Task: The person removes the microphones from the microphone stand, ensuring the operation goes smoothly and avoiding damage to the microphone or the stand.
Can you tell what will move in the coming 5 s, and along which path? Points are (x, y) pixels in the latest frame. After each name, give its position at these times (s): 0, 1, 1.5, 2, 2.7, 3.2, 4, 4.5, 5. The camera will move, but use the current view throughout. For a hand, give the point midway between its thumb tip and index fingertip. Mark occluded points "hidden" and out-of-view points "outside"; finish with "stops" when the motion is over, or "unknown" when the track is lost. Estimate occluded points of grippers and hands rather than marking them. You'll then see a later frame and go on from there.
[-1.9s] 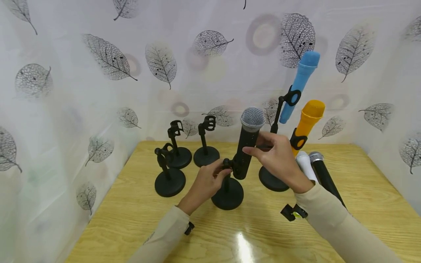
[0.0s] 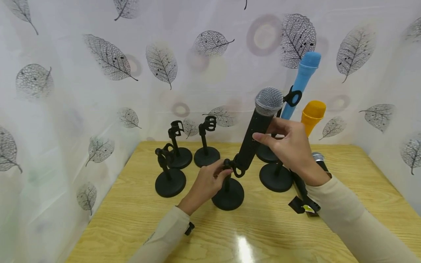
black speckled microphone with silver head: (258, 129) (261, 127) (263, 125) (266, 123) (293, 126) (308, 138) (330, 151) (343, 157) (350, 169)
short black microphone stand: (228, 186) (228, 185) (228, 185) (228, 185) (223, 182) (214, 179) (206, 175) (204, 174) (203, 173)
left hand: (232, 170) (232, 170) (232, 170) (232, 169) (226, 168) (216, 165) (206, 160) (203, 159) (202, 158)
right hand: (256, 133) (259, 130) (262, 128) (267, 124) (292, 129) (307, 138) (331, 147) (348, 149) (354, 156)

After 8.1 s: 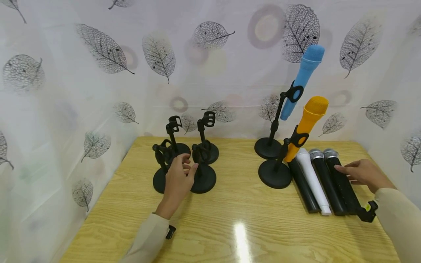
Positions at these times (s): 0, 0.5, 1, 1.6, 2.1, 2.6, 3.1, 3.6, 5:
orange microphone: (306, 128) (306, 128) (306, 128) (306, 128) (305, 128) (300, 130) (293, 135) (283, 141) (261, 151)
black microphone stand with ring clip: (278, 163) (278, 163) (278, 163) (278, 163) (278, 165) (274, 167) (267, 172) (258, 178) (239, 187)
left hand: (195, 161) (215, 186) (251, 176) (282, 144) (292, 146) (284, 151) (277, 155) (267, 162) (247, 171)

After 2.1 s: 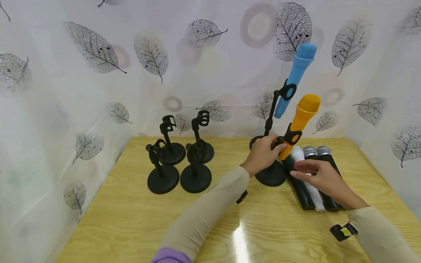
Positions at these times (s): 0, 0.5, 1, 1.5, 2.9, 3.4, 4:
orange microphone: (299, 126) (293, 128) (287, 133) (277, 139) (255, 150) (253, 150) (256, 143)
black microphone stand with ring clip: (272, 163) (269, 166) (261, 171) (253, 176) (234, 186) stops
left hand: (285, 144) (278, 149) (271, 153) (262, 161) (241, 170) stops
right hand: (293, 167) (293, 167) (290, 163) (283, 153) (253, 153) (251, 153) (254, 145)

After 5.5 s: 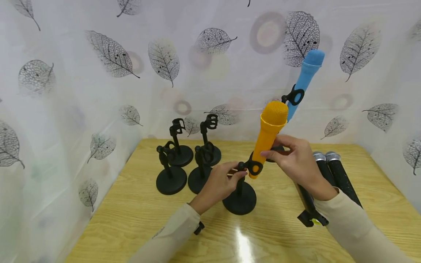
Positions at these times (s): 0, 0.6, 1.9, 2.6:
orange microphone: (267, 137) (286, 115) (318, 128) (341, 144)
black microphone stand with ring clip: (240, 188) (240, 189) (239, 175) (240, 168)
left hand: (247, 174) (247, 173) (246, 160) (246, 154)
right hand: (262, 148) (277, 129) (314, 133) (338, 141)

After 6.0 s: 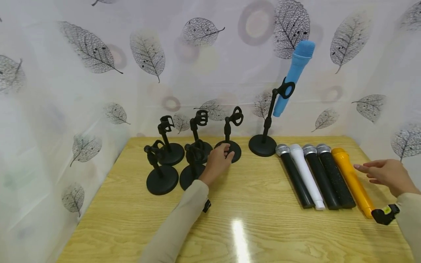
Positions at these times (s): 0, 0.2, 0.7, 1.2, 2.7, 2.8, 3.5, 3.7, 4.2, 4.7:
blue microphone: (293, 77) (293, 77) (293, 77) (293, 77) (290, 80) (290, 81) (291, 88) (291, 91) (288, 97) (285, 100)
tall black microphone stand: (268, 122) (268, 122) (268, 122) (268, 122) (265, 126) (265, 127) (264, 135) (262, 139) (258, 144) (256, 148)
left hand: (233, 147) (241, 149) (258, 136) (263, 123) (271, 124) (270, 125) (269, 135) (268, 137) (264, 143) (261, 147)

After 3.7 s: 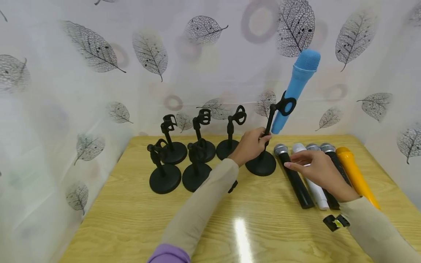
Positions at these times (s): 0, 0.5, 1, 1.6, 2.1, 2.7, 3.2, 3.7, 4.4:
blue microphone: (295, 90) (292, 96) (289, 99) (280, 104) (272, 108) (262, 113) stops
tall black microphone stand: (266, 138) (262, 144) (259, 147) (250, 153) (244, 156) (235, 161) stops
left hand: (271, 137) (268, 143) (264, 146) (256, 152) (249, 156) (241, 159) (239, 151) (237, 132) (242, 129)
right hand: (287, 162) (286, 161) (277, 171) (278, 171) (278, 167) (278, 166) (278, 153) (269, 132) (257, 117)

